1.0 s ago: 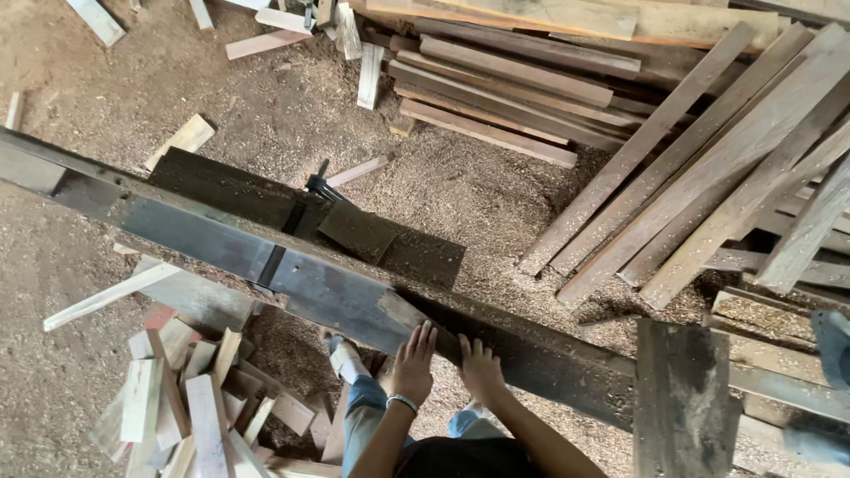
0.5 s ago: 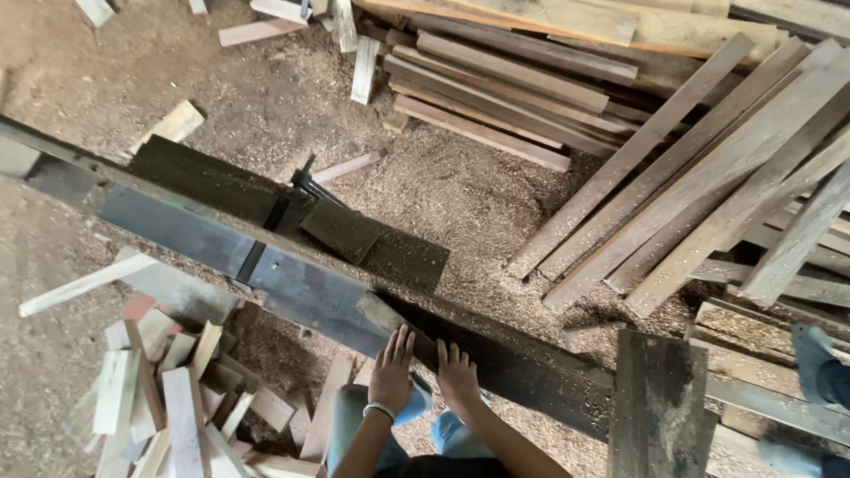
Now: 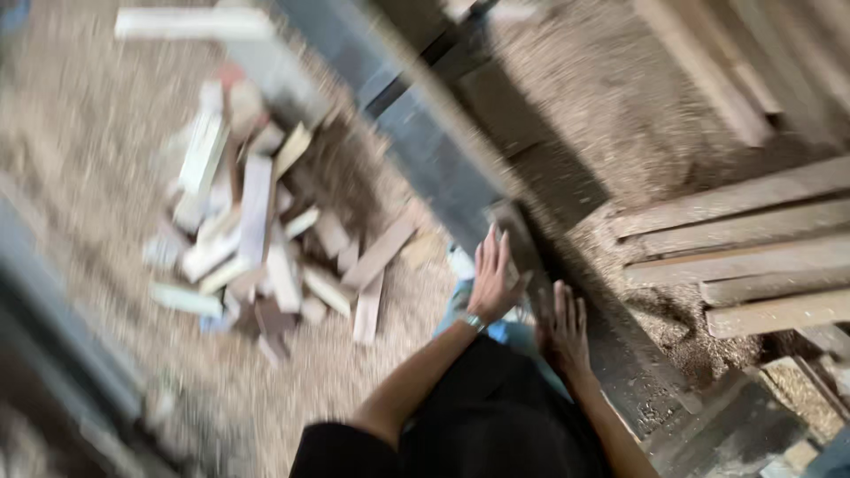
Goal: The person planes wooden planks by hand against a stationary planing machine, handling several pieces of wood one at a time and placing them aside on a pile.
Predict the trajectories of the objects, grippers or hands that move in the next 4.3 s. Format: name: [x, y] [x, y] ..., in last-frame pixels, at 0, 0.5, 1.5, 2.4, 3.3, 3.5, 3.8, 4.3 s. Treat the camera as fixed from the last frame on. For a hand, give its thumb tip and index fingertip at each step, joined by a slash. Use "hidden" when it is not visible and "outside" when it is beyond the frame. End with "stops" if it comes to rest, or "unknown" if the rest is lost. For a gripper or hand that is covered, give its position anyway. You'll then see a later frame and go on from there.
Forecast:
short dark wooden plank: [526, 266] [522, 237] [500, 197] [487, 182] [445, 135] [434, 125] [426, 114] [416, 107]
left hand: [528, 279]/[503, 237] [524, 226]/[484, 204] [491, 182]/[454, 172] [483, 154]/[435, 152] [428, 107]/[390, 104] [416, 102]/[382, 97] [410, 94]/[375, 88] [401, 86]/[366, 80]
right hand: [537, 320]/[543, 291] [534, 286]/[537, 259] [518, 251]/[517, 213] [496, 235]/[499, 195] [465, 199]/[462, 149] [456, 190]/[453, 140] [446, 179]/[444, 132] [438, 169]/[439, 120]

